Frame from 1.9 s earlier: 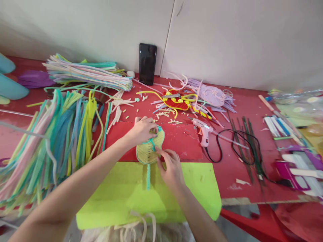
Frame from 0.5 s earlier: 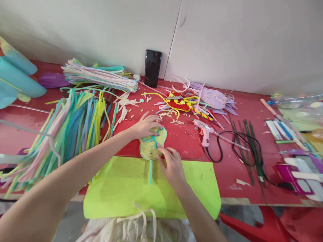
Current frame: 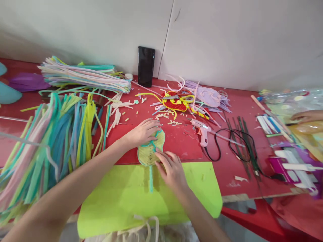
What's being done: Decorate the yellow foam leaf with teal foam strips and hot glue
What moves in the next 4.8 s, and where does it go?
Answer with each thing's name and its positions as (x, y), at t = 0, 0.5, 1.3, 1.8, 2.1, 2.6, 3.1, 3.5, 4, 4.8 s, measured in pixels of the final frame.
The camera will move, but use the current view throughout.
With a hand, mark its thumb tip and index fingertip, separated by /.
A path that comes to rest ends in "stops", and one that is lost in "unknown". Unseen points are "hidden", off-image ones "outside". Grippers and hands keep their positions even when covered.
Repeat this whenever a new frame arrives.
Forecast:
pink hot glue gun: (202, 130) (202, 130) (202, 130) (202, 130) (202, 130) (203, 129) (214, 127) (195, 148) (185, 152) (181, 152)
left hand: (157, 139)/(161, 131) (157, 138)/(156, 135) (148, 159)/(159, 153) (147, 159)/(155, 152) (147, 159)/(155, 153) (148, 159)/(156, 153) (151, 158)/(157, 150) (154, 156)/(157, 150) stops
right hand: (159, 163)/(156, 153) (159, 162)/(157, 152) (160, 162)/(157, 156) (159, 162)/(158, 159) (190, 150)/(190, 146) (200, 132)/(204, 136) (213, 132)/(214, 135) (196, 159)/(202, 153) (181, 163)/(191, 157) (180, 163)/(185, 159)

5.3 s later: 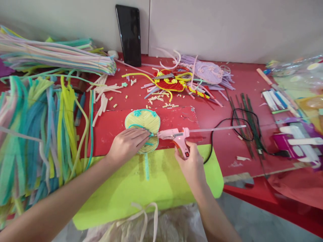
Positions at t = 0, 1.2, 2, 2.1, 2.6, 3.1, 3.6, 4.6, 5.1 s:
pink hot glue gun: (177, 136) (177, 138) (176, 139) (178, 139) (181, 138) (197, 131) (204, 120) (198, 120) (198, 120)
right hand: (178, 149)/(183, 144) (179, 150)/(183, 144) (178, 151)/(183, 145) (179, 152)/(184, 145) (181, 151)/(188, 145) (191, 143)/(202, 141) (201, 127)/(208, 126) (158, 150)/(152, 145) (156, 152)/(153, 148)

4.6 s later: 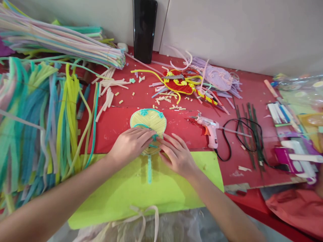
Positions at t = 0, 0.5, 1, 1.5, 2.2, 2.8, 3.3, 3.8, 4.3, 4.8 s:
left hand: (151, 140)/(155, 134) (148, 138)/(153, 133) (148, 138)/(153, 132) (147, 137)/(153, 131) stops
right hand: (163, 154)/(157, 147) (161, 155)/(158, 151) (161, 155)/(158, 148) (160, 154)/(156, 147) (162, 150)/(163, 142) (173, 157)/(174, 148) (159, 158)/(156, 141) (157, 157)/(154, 141) (162, 137)/(158, 137) (156, 136)/(157, 138)

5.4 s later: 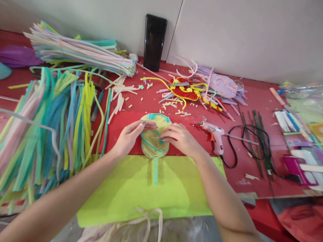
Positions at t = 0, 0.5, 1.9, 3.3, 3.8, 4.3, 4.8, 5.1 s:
left hand: (146, 123)/(155, 126) (144, 122)/(153, 122) (152, 141)/(159, 125) (153, 142)/(161, 131) (154, 161)/(162, 143) (153, 162)/(162, 146) (152, 161)/(163, 145) (152, 162)/(162, 143)
right hand: (163, 140)/(160, 139) (163, 140)/(157, 138) (163, 139)/(156, 137) (164, 139)/(159, 135) (164, 139)/(161, 136) (172, 138)/(164, 135) (171, 152)/(165, 141) unknown

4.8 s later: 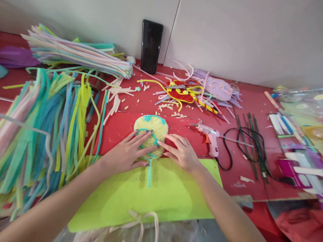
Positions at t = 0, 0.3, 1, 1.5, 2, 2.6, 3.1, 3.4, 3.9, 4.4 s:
left hand: (147, 163)/(157, 147) (146, 163)/(156, 145) (147, 162)/(155, 146) (147, 163)/(155, 144) (147, 164)/(154, 142) (147, 162)/(154, 143) (148, 163)/(155, 141) (149, 160)/(155, 140) (150, 160)/(155, 140) (149, 159)/(157, 145)

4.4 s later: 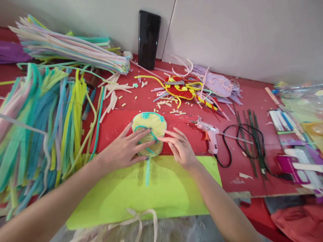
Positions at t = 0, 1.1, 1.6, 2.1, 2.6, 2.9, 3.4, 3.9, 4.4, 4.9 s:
short teal fuzzy strip: (142, 127) (142, 127) (142, 127) (142, 127) (142, 127) (142, 127) (142, 127) (141, 141) (150, 134) (150, 131)
left hand: (147, 157)/(155, 142) (146, 156)/(154, 143) (145, 156)/(152, 139) (145, 155)/(151, 142) (142, 158)/(153, 144) (142, 156)/(153, 144) (141, 153)/(152, 143) (136, 137)/(142, 130) (137, 138)/(143, 132) (134, 141)/(143, 138)
right hand: (171, 144)/(161, 139) (167, 149)/(159, 141) (164, 151)/(157, 140) (164, 152)/(156, 140) (163, 152)/(155, 142) (164, 151)/(155, 142) (176, 142)/(167, 136) (148, 159)/(151, 153) (160, 136)/(162, 137) (157, 124)/(158, 122)

